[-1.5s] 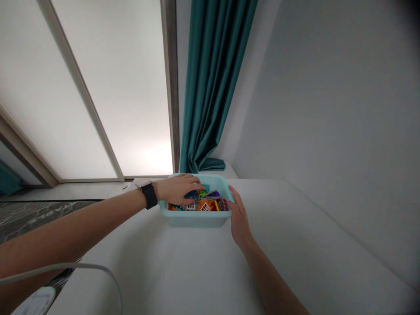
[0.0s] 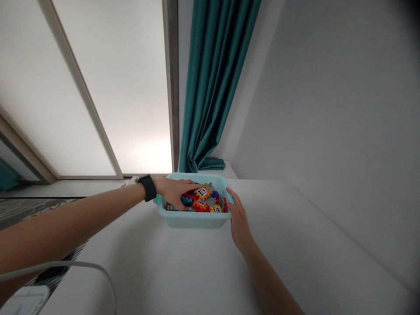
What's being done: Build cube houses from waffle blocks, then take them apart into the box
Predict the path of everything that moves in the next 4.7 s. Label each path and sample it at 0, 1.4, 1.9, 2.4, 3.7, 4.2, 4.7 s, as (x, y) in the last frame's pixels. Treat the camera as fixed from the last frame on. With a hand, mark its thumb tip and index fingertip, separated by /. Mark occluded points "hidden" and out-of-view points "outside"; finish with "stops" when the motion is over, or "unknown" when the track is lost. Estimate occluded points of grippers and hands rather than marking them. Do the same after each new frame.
light blue plastic box: (195, 202) (195, 202) (195, 202) (197, 197) (185, 196) (186, 197) (187, 189)
pile of colorful waffle blocks: (198, 200) (198, 199) (198, 200) (196, 197) (184, 197) (185, 202) (186, 190)
left hand: (184, 210)/(203, 187) (194, 205)/(210, 186) (189, 192)/(199, 185) (165, 188)/(162, 176) (154, 189)/(149, 177) (157, 193)/(158, 182) (159, 187)/(157, 173)
right hand: (228, 201)/(226, 189) (228, 201)/(224, 190) (229, 202)/(227, 191) (233, 190)/(227, 182) (215, 195)/(214, 187) (218, 199)/(215, 195) (215, 199)/(214, 191)

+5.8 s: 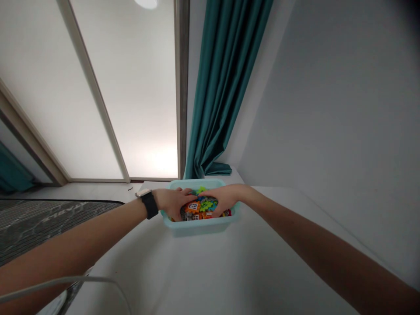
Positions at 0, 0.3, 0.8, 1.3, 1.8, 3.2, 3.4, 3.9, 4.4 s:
light blue plastic box: (200, 208) (200, 208) (200, 208) (200, 207) (203, 212) (200, 212) (202, 214) (210, 229) (208, 217)
pile of colorful waffle blocks: (200, 207) (200, 205) (200, 206) (200, 205) (204, 212) (200, 213) (202, 214) (210, 229) (207, 216)
left hand: (184, 225)/(199, 201) (193, 217)/(201, 199) (191, 205)/(198, 195) (172, 200)/(171, 187) (170, 209)/(166, 190) (166, 219)/(161, 196) (166, 222)/(161, 197) (170, 235)/(165, 206) (166, 231)/(167, 209)
right hand: (211, 214)/(200, 196) (203, 207)/(198, 196) (207, 207)/(202, 195) (228, 201)/(220, 188) (238, 211)/(240, 193) unknown

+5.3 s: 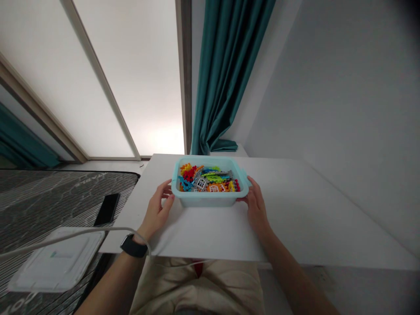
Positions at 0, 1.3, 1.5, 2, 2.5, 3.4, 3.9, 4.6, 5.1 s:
light blue plastic box: (209, 181) (206, 167) (206, 164) (206, 160) (206, 158) stops
pile of colorful waffle blocks: (209, 179) (205, 168) (205, 165) (205, 162) (205, 160) (205, 152) (205, 150) (204, 151) (204, 158)
left hand: (171, 197)/(171, 183) (178, 162)/(175, 151) (177, 159)/(174, 149) (180, 165)/(180, 164) (182, 168)/(175, 154) (185, 169)/(188, 156) (185, 169)/(187, 154) (184, 152)/(184, 156) (179, 167)/(178, 163)

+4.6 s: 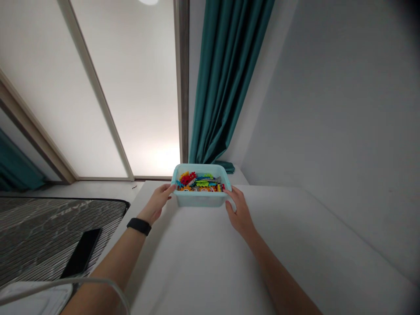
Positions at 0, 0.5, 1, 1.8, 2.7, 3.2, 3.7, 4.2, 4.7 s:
red waffle block: hidden hidden hidden (199, 181) (201, 186) (216, 210) (201, 239) (202, 241) (203, 242)
pile of colorful waffle blocks: (200, 183) (200, 191) (197, 191) (196, 191) (198, 190) (201, 190) stops
left hand: (177, 186)/(178, 188) (172, 203)/(171, 197) (172, 205)/(171, 198) (171, 205)/(170, 196) (171, 203)/(171, 195) (171, 203)/(171, 196) (171, 202)/(171, 197) (172, 204)/(171, 197) (172, 207)/(172, 198)
right hand: (227, 202)/(223, 192) (225, 211)/(224, 203) (198, 191)/(193, 181) (201, 180)/(198, 179) (205, 184)/(204, 186) (222, 216)/(219, 211) (205, 237)/(203, 234) (206, 240)/(201, 236) (231, 213)/(233, 200)

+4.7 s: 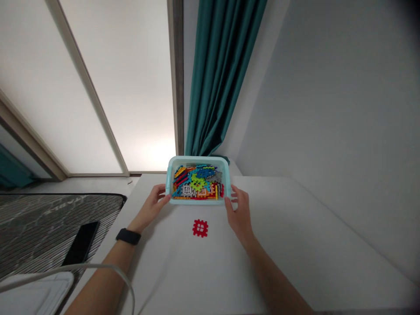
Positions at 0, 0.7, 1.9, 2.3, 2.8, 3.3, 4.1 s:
light blue plastic box: (198, 180) (195, 175) stops
pile of colorful waffle blocks: (198, 182) (195, 176) (195, 174) (195, 174) (194, 177) stops
left hand: (170, 196)/(169, 188) (171, 193)/(165, 178) (179, 193)/(167, 174) (176, 193)/(166, 175) (182, 194)/(169, 177) (185, 192)/(171, 177) (193, 191)/(197, 180)
right hand: (226, 200)/(228, 188) (218, 189)/(223, 179) (209, 188)/(223, 173) (211, 190)/(224, 174) (206, 189)/(222, 174) (206, 186)/(223, 173) (210, 189)/(206, 180)

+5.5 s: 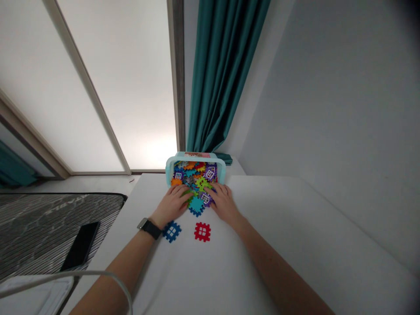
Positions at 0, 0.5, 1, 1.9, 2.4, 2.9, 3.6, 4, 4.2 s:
red waffle block: (203, 232) (202, 233) (205, 217) (208, 213) stops
blue waffle block: (172, 231) (172, 237) (184, 224) (191, 215) stops
left hand: (188, 202)/(195, 196) (190, 225)/(191, 202) (188, 212)/(187, 194) (194, 221)/(190, 193) (172, 196)/(167, 180) (170, 196)/(166, 180) (173, 220)/(172, 189) (179, 222)/(182, 203) (182, 221)/(184, 207)
right hand: (214, 201)/(204, 190) (201, 228)/(201, 199) (203, 212)/(202, 196) (206, 219)/(207, 195) (218, 202)/(223, 184) (217, 201)/(219, 185) (208, 216)/(205, 205) (206, 216)/(202, 209) (209, 213)/(204, 209)

